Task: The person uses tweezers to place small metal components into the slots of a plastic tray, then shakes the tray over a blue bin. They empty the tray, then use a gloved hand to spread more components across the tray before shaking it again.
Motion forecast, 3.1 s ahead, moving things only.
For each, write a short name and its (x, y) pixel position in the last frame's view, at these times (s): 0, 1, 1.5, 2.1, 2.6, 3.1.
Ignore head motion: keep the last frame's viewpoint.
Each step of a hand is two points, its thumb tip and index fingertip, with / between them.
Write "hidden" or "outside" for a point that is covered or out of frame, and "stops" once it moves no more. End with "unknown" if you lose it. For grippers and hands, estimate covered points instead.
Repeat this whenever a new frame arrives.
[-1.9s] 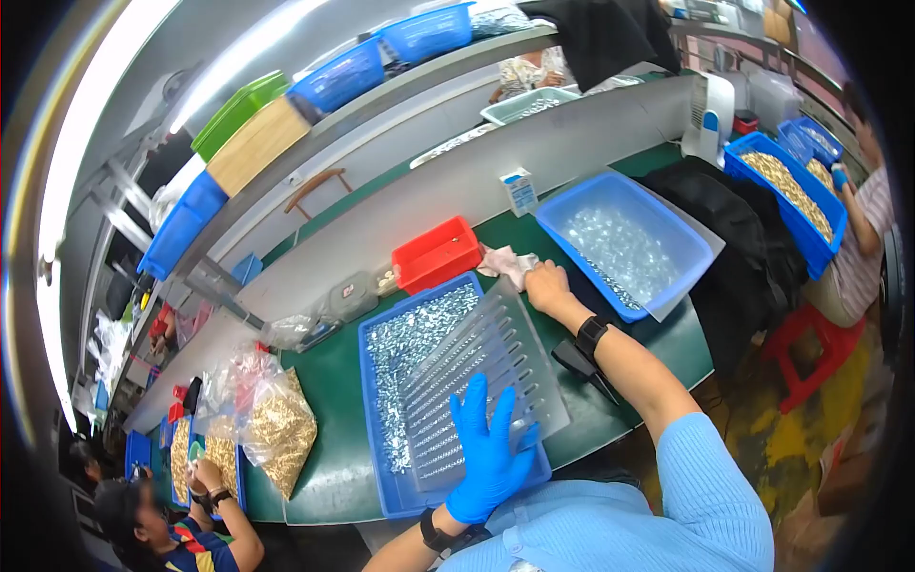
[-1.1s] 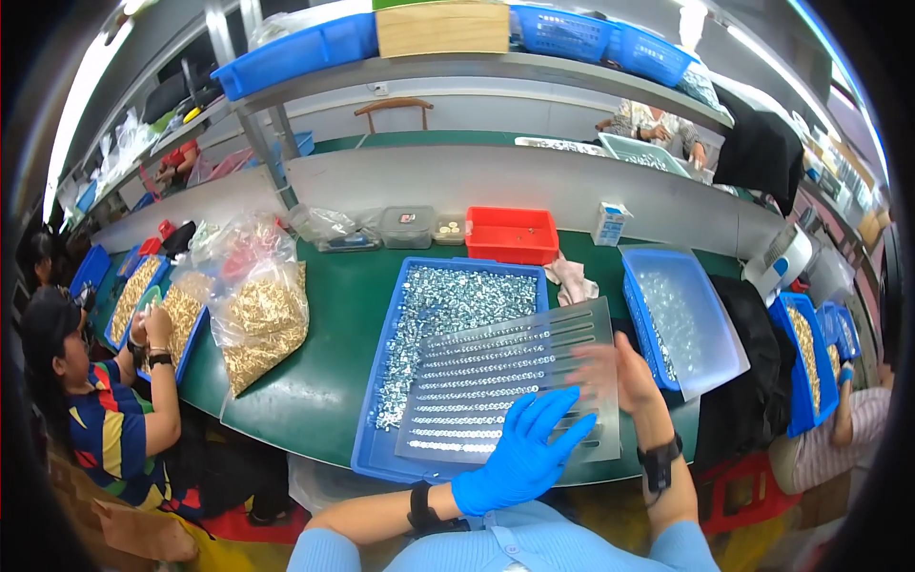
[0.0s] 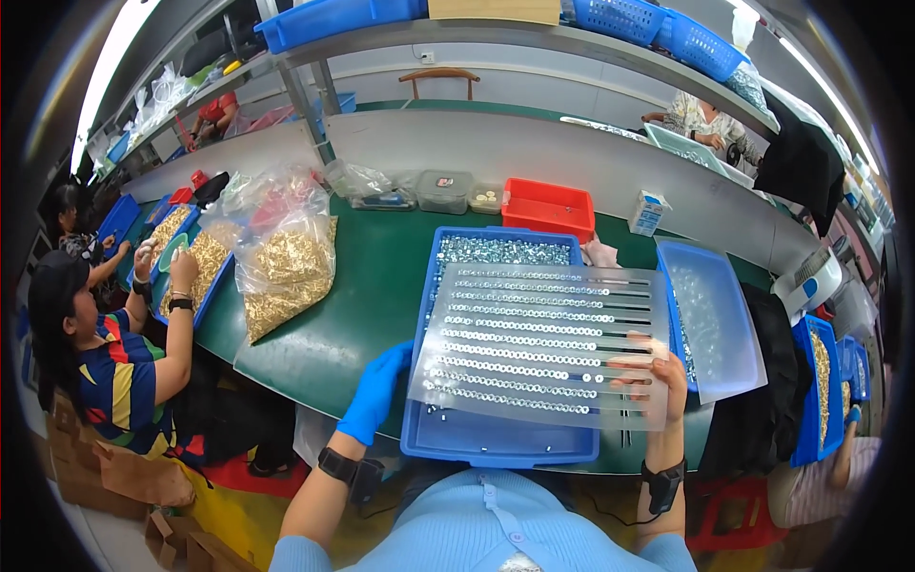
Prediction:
clear slotted plastic tray: (540, 343) (510, 368) (511, 370) (505, 381) (506, 381) (512, 377)
metal tweezers: (625, 420) (625, 420) (625, 420) (625, 420) (623, 413) (672, 427)
left hand: (406, 354)/(411, 338) (402, 354)/(406, 339) (414, 338)/(411, 331) (401, 337)/(407, 332) (398, 336)/(404, 332) (391, 332)/(406, 328)
right hand: (661, 359)/(635, 338) (618, 363)/(606, 368) (614, 367)/(604, 368) (628, 492)/(584, 427) (631, 411)/(633, 399) (663, 428)/(665, 416)

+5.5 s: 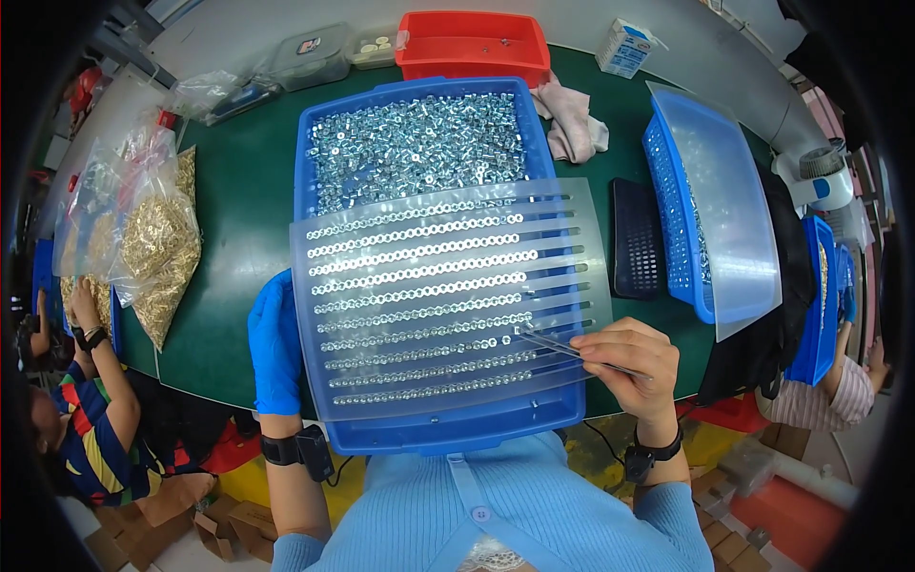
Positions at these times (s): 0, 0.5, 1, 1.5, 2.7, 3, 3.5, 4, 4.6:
metal tweezers: (583, 353) (588, 348) (600, 349) (598, 352) (608, 317) (612, 318) (644, 307) (627, 310) hidden
right hand: (579, 364)/(587, 354) (585, 358)/(589, 346) (597, 359)/(604, 346) (594, 358)/(599, 348) (610, 324)/(609, 308) (613, 325)/(611, 309) (639, 310)/(638, 295) (622, 311)/(626, 289) (640, 308)/(638, 286)

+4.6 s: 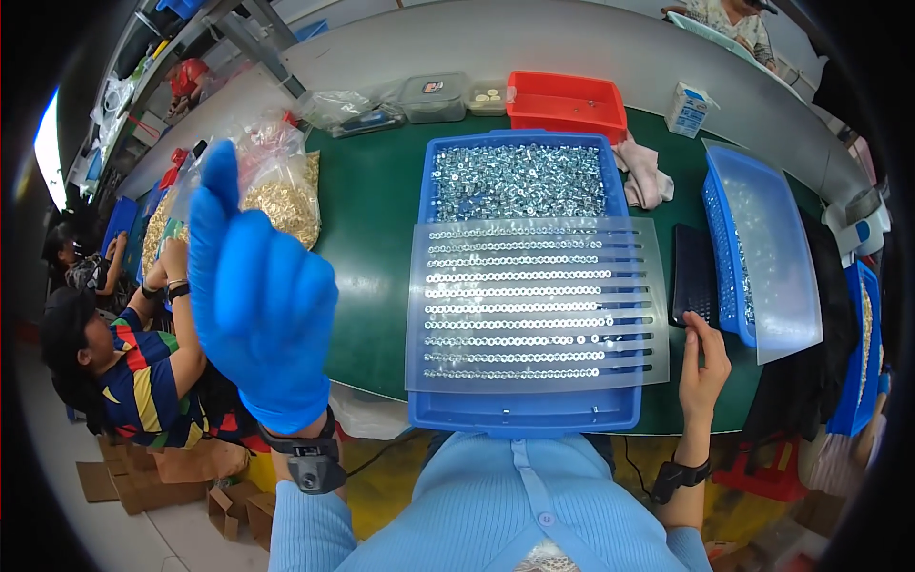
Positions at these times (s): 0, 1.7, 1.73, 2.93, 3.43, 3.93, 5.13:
left hand: (181, 243)/(234, 137) (248, 248)/(261, 203) (272, 258)/(280, 213) (329, 339)/(313, 271) (333, 299)/(328, 317) (370, 326)/(370, 347) (262, 341)/(316, 251)
right hand: (692, 334)/(691, 315) (674, 324)/(676, 298) (674, 323)/(676, 297) (664, 318)/(659, 295) stops

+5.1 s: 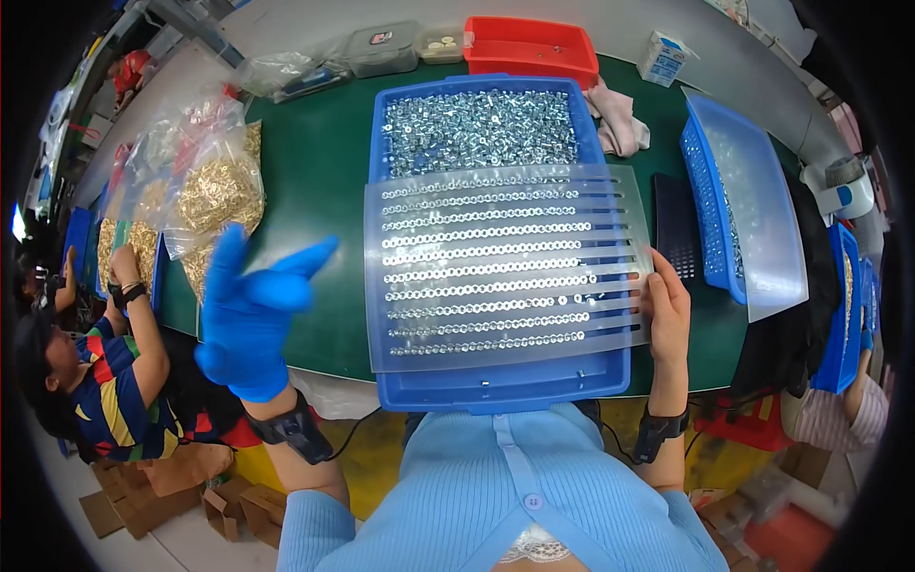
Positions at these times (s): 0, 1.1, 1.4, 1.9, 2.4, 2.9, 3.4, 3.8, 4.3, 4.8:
left hand: (197, 354)/(243, 234) (215, 377)/(171, 203) (366, 306)/(354, 253) (379, 288)/(369, 258) (385, 294)/(370, 256) (369, 300)/(359, 263) (367, 299)/(357, 264) unknown
right hand: (652, 276)/(644, 250) (654, 272)/(645, 250) (655, 275)/(644, 253) (660, 276)/(648, 260) (655, 282)/(647, 264) (653, 297)/(649, 275) stops

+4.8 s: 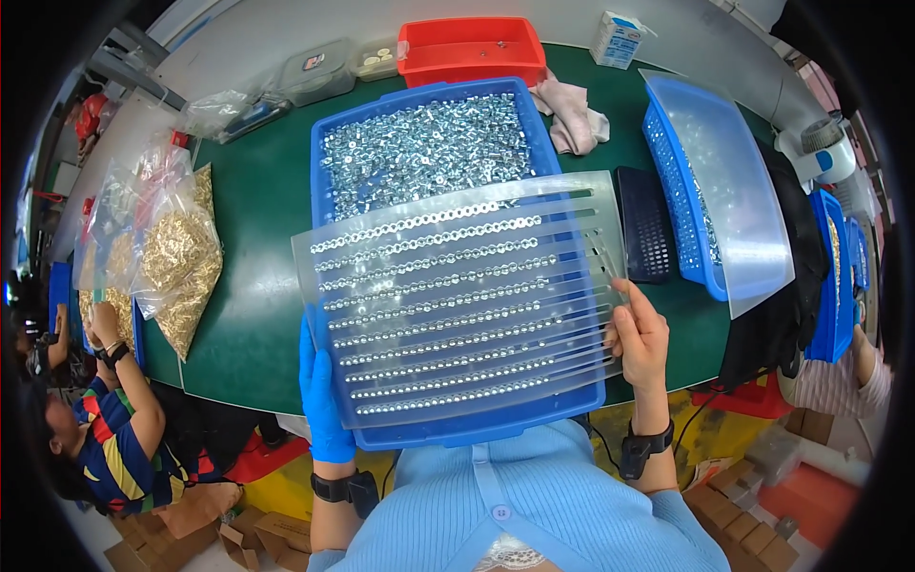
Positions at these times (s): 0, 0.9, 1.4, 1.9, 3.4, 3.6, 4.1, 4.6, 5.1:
clear slotted plastic tray: (462, 299) (481, 298) (460, 307) (465, 309) (459, 294) (462, 291) (461, 298) (461, 301) (466, 306)
right hand: (617, 307)/(613, 278) (631, 303)/(626, 278) (624, 286)/(623, 301) (624, 292)/(628, 307) (617, 291)/(612, 306) (621, 290)/(615, 306) (615, 293)/(611, 308) (618, 291)/(615, 306) (632, 292)/(630, 307)

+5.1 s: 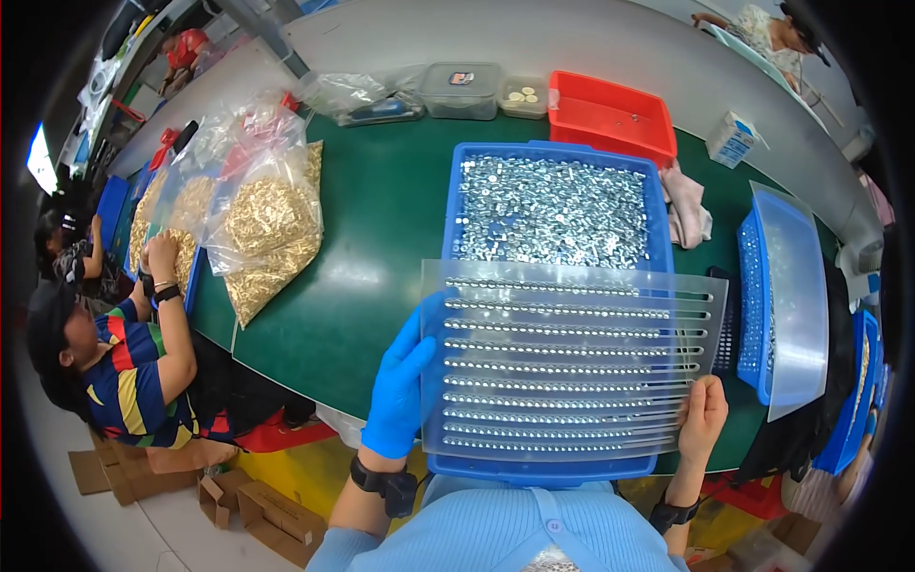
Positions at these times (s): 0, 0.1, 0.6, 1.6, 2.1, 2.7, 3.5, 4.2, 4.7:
left hand: (431, 343)/(437, 300) (434, 343)/(440, 300) (436, 342)/(431, 296) (429, 346)/(418, 299) (423, 344)/(413, 298) (428, 345)/(414, 297) (412, 341)/(399, 297) (437, 347)/(430, 308) (441, 357)/(437, 326)

